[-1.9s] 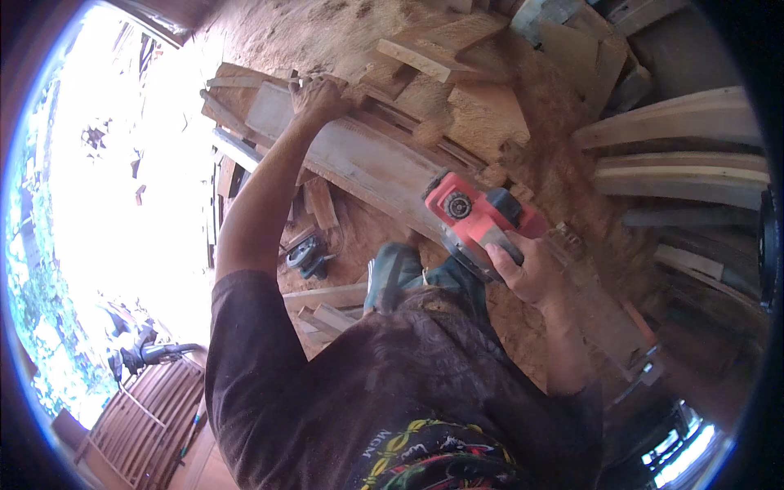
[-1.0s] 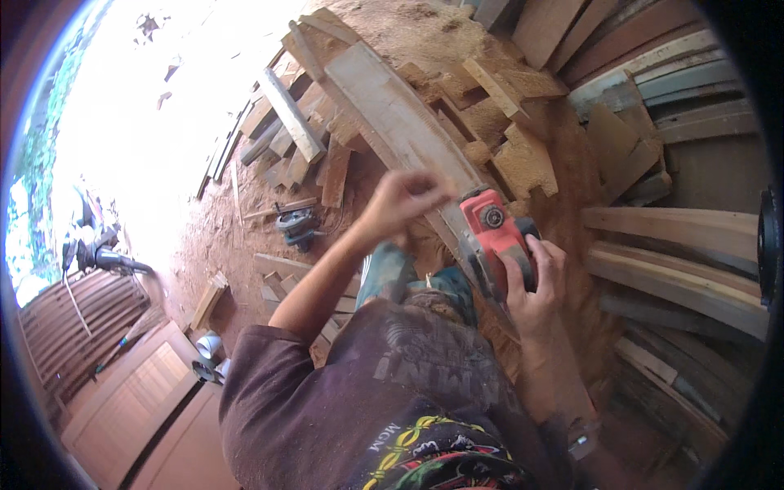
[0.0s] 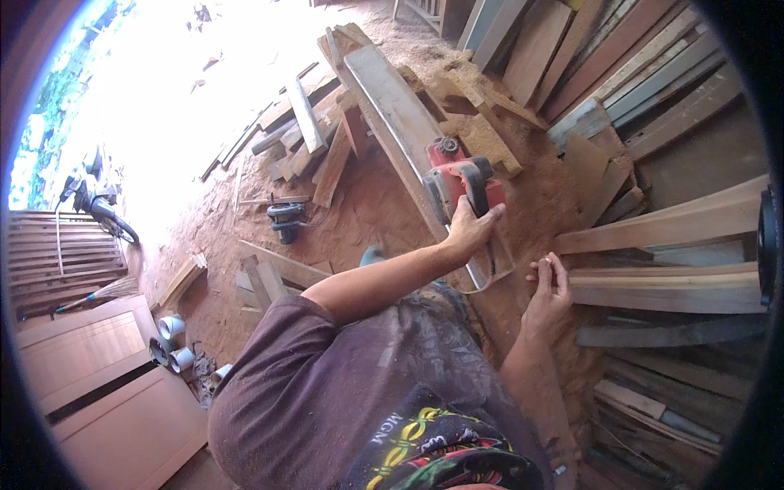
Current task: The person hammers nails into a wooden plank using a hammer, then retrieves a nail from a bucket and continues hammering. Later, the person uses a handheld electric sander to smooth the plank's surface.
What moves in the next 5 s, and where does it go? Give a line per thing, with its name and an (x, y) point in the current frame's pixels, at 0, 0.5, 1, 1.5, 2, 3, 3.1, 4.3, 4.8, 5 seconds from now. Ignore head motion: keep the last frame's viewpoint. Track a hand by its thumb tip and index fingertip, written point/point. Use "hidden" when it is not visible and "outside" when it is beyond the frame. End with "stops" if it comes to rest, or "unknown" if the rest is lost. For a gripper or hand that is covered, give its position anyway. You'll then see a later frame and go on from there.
red electric hand planer: (463, 184) (436, 197) (412, 191) (407, 195) (397, 198) (397, 201) (396, 202) (476, 202) stops
left hand: (499, 205)/(482, 201) (410, 169)/(416, 177) (379, 184)/(384, 189) (375, 193)/(379, 202) (369, 193)/(373, 201) (365, 201)/(377, 210) (365, 201)/(376, 210) (407, 98)/(404, 99) (342, 44)/(340, 35) (346, 45)/(343, 38)
right hand: (545, 260)/(546, 253) (519, 244)/(520, 236) (449, 205)/(449, 203) (442, 219)/(443, 214) (439, 161)/(438, 159) (443, 191)/(443, 187) (442, 197)/(442, 193) (478, 170)/(481, 165) (494, 190)/(498, 187) (496, 188)/(501, 186)

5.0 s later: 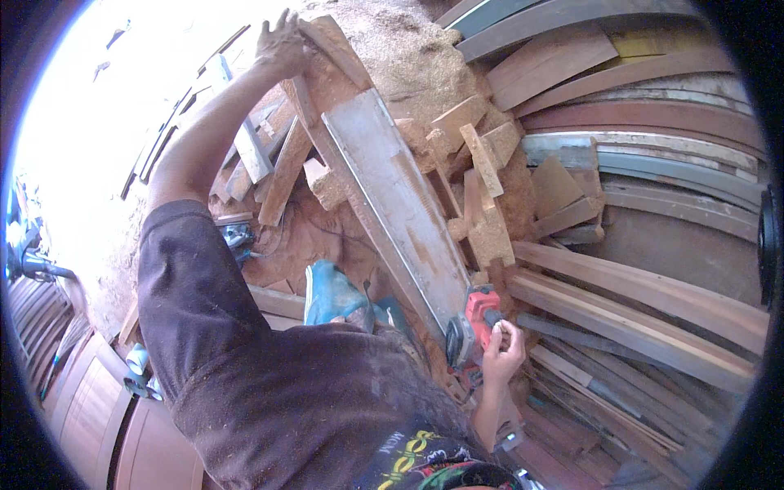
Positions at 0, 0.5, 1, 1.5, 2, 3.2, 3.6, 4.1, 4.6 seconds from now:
long gray wooden plank: (402, 213) (402, 213) (402, 213) (412, 202) (409, 204) (426, 213) (406, 206) (401, 197) (441, 287)
left hand: (304, 47)/(297, 30) (266, 220)/(236, 203) (288, 308)/(272, 309) (274, 242)/(266, 238) (258, 233)/(254, 228) (272, 84)/(270, 86) (298, 46)/(296, 35) (283, 55)/(257, 37) (321, 238)/(297, 209)
right hand: (498, 325)/(502, 320) (355, 105)/(356, 100) (329, 61)/(337, 42) (399, 193)/(402, 174) (363, 136)/(376, 104) (365, 177)/(398, 141) (354, 156)/(373, 121) (349, 149)/(370, 114) (421, 217)/(435, 192)

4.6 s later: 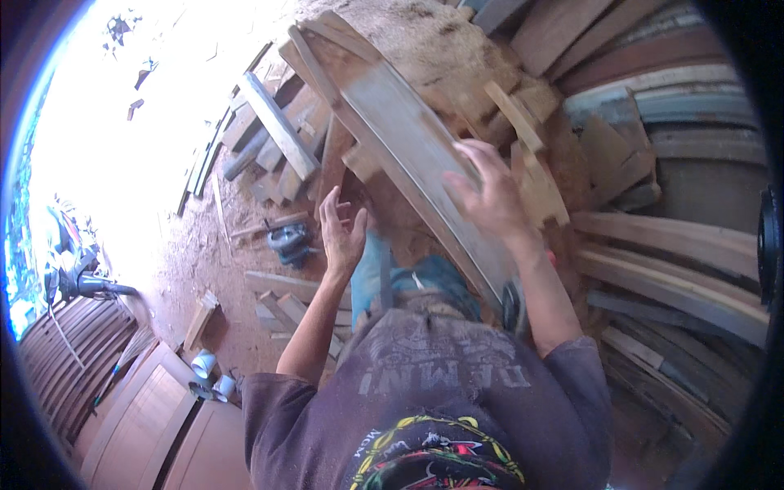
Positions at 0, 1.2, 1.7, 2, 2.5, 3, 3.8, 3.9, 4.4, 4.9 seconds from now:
red electric hand planer: (521, 300) (505, 294) (534, 338) (513, 300) (556, 331) (505, 237) (541, 346) (526, 328) (533, 344) (516, 285)
left hand: (366, 215)/(339, 189) (355, 332)/(342, 325) (339, 365)/(333, 363) (360, 347)/(350, 340) (477, 311)/(473, 303) (519, 343)/(505, 325) (490, 344)/(477, 327) (464, 345)/(452, 335) (376, 354)/(372, 350) (466, 296)/(459, 284)
right hand: (456, 175)/(465, 147) (521, 296)/(514, 306) (554, 348)/(547, 359) (539, 296)/(524, 309) (577, 342)/(570, 353) (526, 228)/(508, 242) (555, 362)/(551, 370) (543, 341)/(538, 350) (549, 355)/(545, 362) (542, 279)/(528, 293)

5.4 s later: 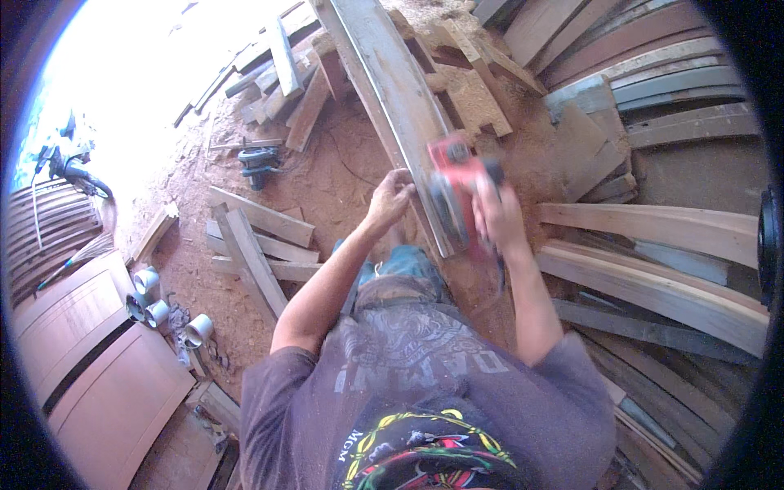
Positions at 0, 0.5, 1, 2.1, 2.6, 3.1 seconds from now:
red electric hand planer: (463, 194) (455, 223) (425, 113) (412, 78) outside (426, 151)
left hand: (413, 186)/(408, 173) (298, 251)/(300, 249) (321, 191)/(320, 185) (262, 230)/(267, 230) (273, 198)/(276, 197) (292, 243)/(297, 244)
right hand: (482, 177)/(474, 204) (470, 220)/(466, 245) (428, 70)/(416, 101) (427, 52)/(434, 80) outside (450, 145)/(449, 176)

